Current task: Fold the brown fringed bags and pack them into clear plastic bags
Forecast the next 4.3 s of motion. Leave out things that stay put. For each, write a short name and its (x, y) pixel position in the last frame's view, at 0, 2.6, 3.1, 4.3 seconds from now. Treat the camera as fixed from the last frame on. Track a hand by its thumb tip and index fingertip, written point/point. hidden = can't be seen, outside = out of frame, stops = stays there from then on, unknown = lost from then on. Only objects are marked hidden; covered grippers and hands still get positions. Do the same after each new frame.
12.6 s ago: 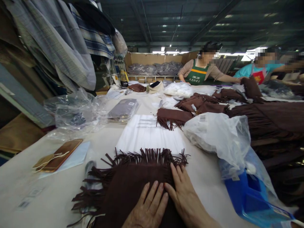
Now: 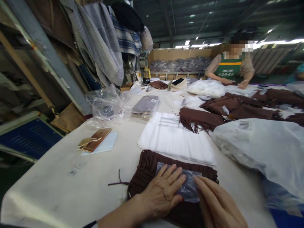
brown fringed zip bag: (171, 187) (175, 169) stops
small clear plastic sleeve: (181, 182) (178, 176) stops
left hand: (177, 197)/(185, 176) (161, 153)/(167, 146) (160, 152)/(165, 144) (144, 129)/(144, 132)
right hand: (199, 193)/(195, 176) (257, 175)/(255, 186) (185, 150)/(179, 144) (217, 147)/(216, 145)

